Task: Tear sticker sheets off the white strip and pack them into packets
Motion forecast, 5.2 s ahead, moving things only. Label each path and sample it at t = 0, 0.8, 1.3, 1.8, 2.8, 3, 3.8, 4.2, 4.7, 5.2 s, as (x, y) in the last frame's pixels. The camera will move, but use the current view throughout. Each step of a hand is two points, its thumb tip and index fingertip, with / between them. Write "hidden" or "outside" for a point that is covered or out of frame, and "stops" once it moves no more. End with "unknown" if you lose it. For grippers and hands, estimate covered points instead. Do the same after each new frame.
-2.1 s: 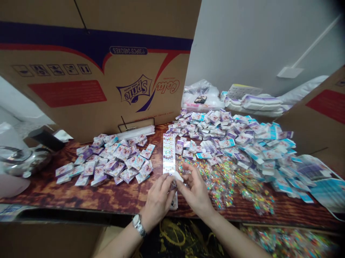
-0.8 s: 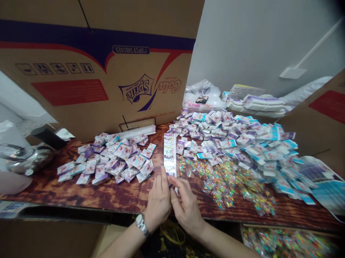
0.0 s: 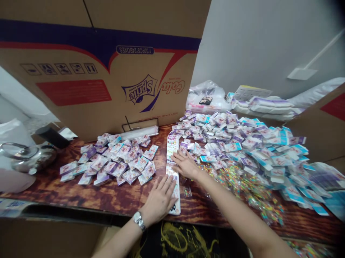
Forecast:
long sticker sheet: (172, 173) (173, 187) (168, 186) (173, 188) (174, 188) (174, 176) (175, 174) (172, 185) hidden hidden
small purple and white carton: (183, 147) (183, 147) (183, 147) (183, 147) (183, 147) (183, 147) (179, 171) (160, 195) stops
clear bag of colorful beads: (187, 191) hidden hidden hidden (186, 191) (188, 187) (201, 171) (182, 178) (175, 183) (171, 189)
left hand: (176, 199)/(178, 183) (176, 196)/(179, 191) (167, 191)/(176, 183) (172, 193)/(173, 185) (179, 185)/(183, 181) (182, 165)/(185, 161) (183, 161)/(188, 157) (163, 178)/(170, 182) stops
right hand: (173, 167)/(170, 158) (181, 174)/(173, 168) (175, 197)/(165, 188) (174, 190)/(174, 185) (187, 191)/(189, 194) (189, 189)/(190, 192) (207, 177)/(206, 175) (184, 191)/(176, 190) (180, 195)/(170, 193) (172, 199)/(166, 195)

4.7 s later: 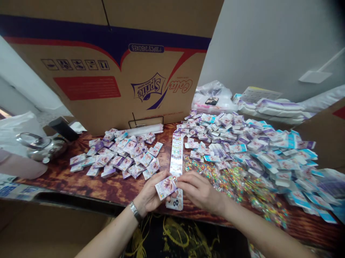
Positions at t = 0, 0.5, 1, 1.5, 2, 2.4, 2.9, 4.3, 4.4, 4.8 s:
small purple and white carton: (165, 188) (166, 190) (171, 189) (175, 182) (175, 182) (175, 181) (175, 177) (176, 179) stops
clear bag of colorful beads: (181, 178) (176, 183) (177, 184) (178, 179) hidden hidden hidden hidden hidden hidden
left hand: (168, 172)/(173, 177) (170, 173)/(173, 178) (178, 205)/(180, 181) (169, 187)/(172, 169) (170, 188)/(174, 169) (170, 187)/(174, 170) (169, 183)/(173, 167) (173, 184)/(176, 172) stops
right hand: (186, 189)/(176, 187) (177, 193)/(172, 188) (182, 185)/(175, 184) (182, 181)/(181, 181) (183, 187)/(177, 184) (183, 185)/(179, 182) (182, 179)/(178, 177) (185, 179)/(178, 176) (183, 179)/(177, 174) (181, 176)/(178, 174)

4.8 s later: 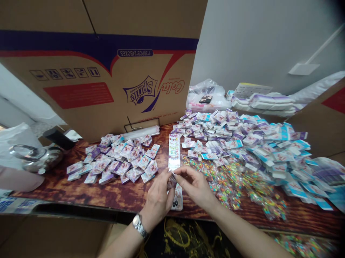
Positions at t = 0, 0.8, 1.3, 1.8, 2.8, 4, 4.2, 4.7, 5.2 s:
small purple and white carton: (171, 181) (172, 182) (120, 147) hidden hidden hidden hidden hidden hidden
long sticker sheet: (174, 164) (174, 164) (174, 164) (174, 171) (170, 166) (167, 186) (170, 186) (174, 178) (171, 179)
left hand: (169, 187)/(170, 172) (169, 186)/(167, 168) (136, 151)/(127, 139) (176, 197)/(177, 181) (163, 173)/(176, 178) (168, 179)/(173, 180) (168, 180)/(175, 180) (172, 183)/(172, 178) (170, 182)/(170, 177)
right hand: (177, 177)/(174, 174) (177, 184)/(174, 175) (181, 162)/(178, 153) (174, 172)/(172, 158) (181, 176)/(173, 170) (176, 191)/(168, 189) (173, 185)/(173, 182) (174, 183)/(176, 186) (195, 166)/(196, 168)

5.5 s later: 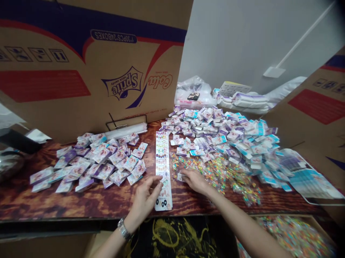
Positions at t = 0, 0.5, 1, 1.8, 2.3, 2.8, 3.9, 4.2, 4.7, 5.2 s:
long sticker sheet: (160, 182) (162, 183) (162, 183) (161, 173) (165, 175) hidden hidden hidden hidden hidden
small blue and white carton: (182, 151) (182, 151) (185, 152) (166, 169) (157, 183) (160, 184) (163, 179) (164, 178) (165, 179) (163, 182)
clear bag of colorful beads: (181, 177) (183, 178) (188, 161) (173, 172) (169, 174) (167, 176) (167, 175) hidden hidden hidden
left hand: (162, 184)/(162, 180) (164, 186)/(165, 182) (164, 188)/(165, 183) (161, 177)/(162, 162) (161, 188)/(159, 171) (162, 192)/(162, 172) (154, 188)/(162, 171) (154, 189)/(163, 173) (156, 189)/(165, 174) (160, 189)/(164, 177)
right hand: (184, 177)/(181, 177) (184, 178)/(184, 175) (186, 158)/(185, 154) (165, 175)/(164, 175) (173, 180)/(165, 178) (169, 183)/(168, 182) (167, 184)/(165, 171) (166, 182)/(165, 173) (168, 182)/(165, 174) (170, 181)/(166, 178)

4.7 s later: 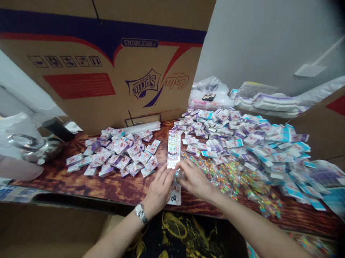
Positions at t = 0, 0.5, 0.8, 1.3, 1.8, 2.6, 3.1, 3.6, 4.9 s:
small blue and white carton: (176, 174) (175, 177) (176, 174) (172, 177) (173, 177) (153, 161) (150, 165) (150, 174) (150, 174)
long sticker sheet: (174, 161) (174, 161) (174, 161) (174, 161) (174, 161) (174, 161) (173, 164) (174, 165) (165, 172)
left hand: (167, 183)/(176, 170) (171, 183)/(176, 173) (169, 183)/(175, 171) (169, 184)/(172, 169) (169, 183)/(170, 164) (152, 160)/(147, 144) (145, 163)/(147, 152) (144, 161)/(147, 150) (167, 182)/(172, 176)
right hand: (179, 178)/(176, 169) (182, 177)/(178, 173) (179, 175)/(178, 165) (174, 175)/(173, 172) (175, 174)/(172, 172) (178, 170)/(175, 161) (175, 174)/(173, 156) (172, 165)/(172, 153) (176, 188)/(165, 181)

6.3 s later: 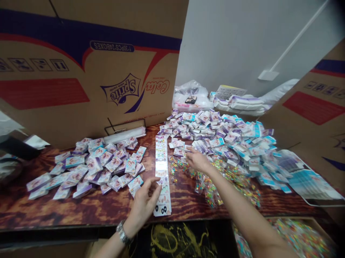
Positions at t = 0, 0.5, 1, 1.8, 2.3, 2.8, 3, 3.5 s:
long sticker sheet: (160, 183) (160, 184) (154, 187) (155, 192) (160, 189) hidden hidden hidden
small blue and white carton: (193, 153) (191, 151) (155, 181) (155, 187) (155, 197) (158, 192) (159, 191) (158, 188)
clear bag of colorful beads: hidden hidden (175, 173) (174, 174) (168, 183) (164, 187) (164, 186) (163, 185)
left hand: (160, 187)/(160, 181) (167, 184)/(167, 177) (160, 184)/(153, 166) (155, 195)/(156, 177) (156, 202)/(161, 182) (156, 198)/(162, 178) (156, 196)/(161, 177) (157, 196)/(159, 177)
right hand: (186, 158)/(185, 160) (190, 152)/(189, 153) (176, 171)/(177, 176) (175, 177)/(174, 168) (171, 196)/(163, 196) (169, 194)/(161, 194) (169, 187)/(161, 185) (168, 188)/(159, 183)

